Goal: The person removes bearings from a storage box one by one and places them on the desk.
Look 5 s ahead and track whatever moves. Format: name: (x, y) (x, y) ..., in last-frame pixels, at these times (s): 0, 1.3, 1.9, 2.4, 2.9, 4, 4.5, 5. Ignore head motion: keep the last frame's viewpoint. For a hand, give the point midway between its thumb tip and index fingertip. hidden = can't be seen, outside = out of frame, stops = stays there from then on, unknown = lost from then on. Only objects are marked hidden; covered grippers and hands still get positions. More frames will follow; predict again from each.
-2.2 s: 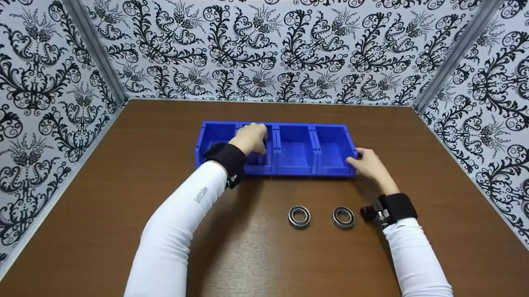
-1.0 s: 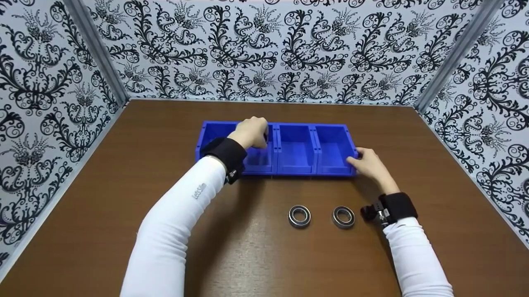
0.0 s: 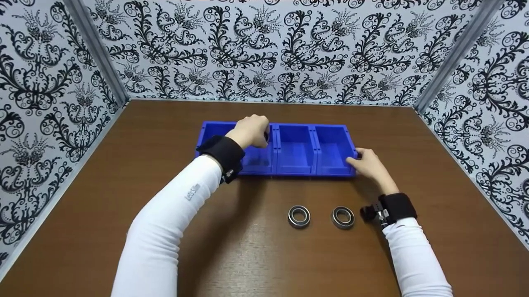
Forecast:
steel ball bearing: (266, 135) (267, 143) (263, 149) (263, 157) (261, 164) (257, 183) (258, 193) (257, 200)
left hand: (264, 144) (268, 150) (265, 157) (265, 166) (264, 171) (259, 190) (260, 199) (260, 207)

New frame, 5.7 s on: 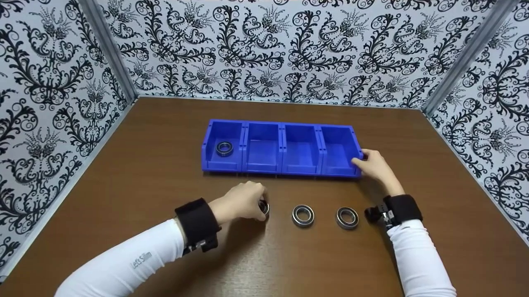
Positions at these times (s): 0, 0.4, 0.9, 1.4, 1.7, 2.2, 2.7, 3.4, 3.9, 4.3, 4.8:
left hand: (265, 214) (266, 216) (266, 218) (266, 219) (267, 220) (266, 220) (266, 219) (268, 218) (263, 212) (262, 204) (253, 190)

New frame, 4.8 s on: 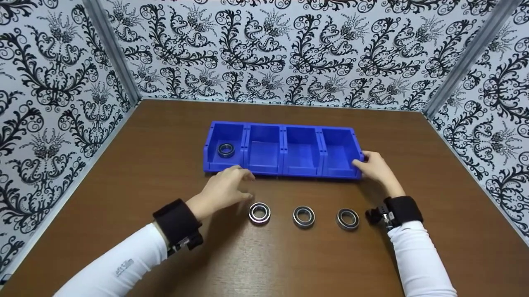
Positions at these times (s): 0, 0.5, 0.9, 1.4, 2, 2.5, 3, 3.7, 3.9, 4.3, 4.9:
left hand: (254, 191) (248, 175) (243, 164) (238, 155) (232, 152) stops

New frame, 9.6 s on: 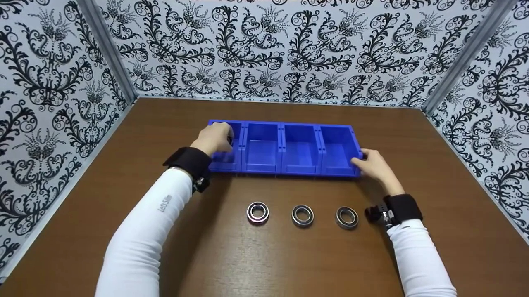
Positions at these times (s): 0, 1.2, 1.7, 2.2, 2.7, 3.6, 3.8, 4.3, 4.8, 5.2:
steel ball bearing: (230, 139) (231, 137) (230, 136) (229, 138) (227, 139) (224, 144) (223, 145) (219, 149) (219, 153) (218, 157)
left hand: (230, 147) (232, 144) (232, 143) (230, 144) (229, 144) (227, 149) (226, 150) (224, 155) (223, 159) (222, 162)

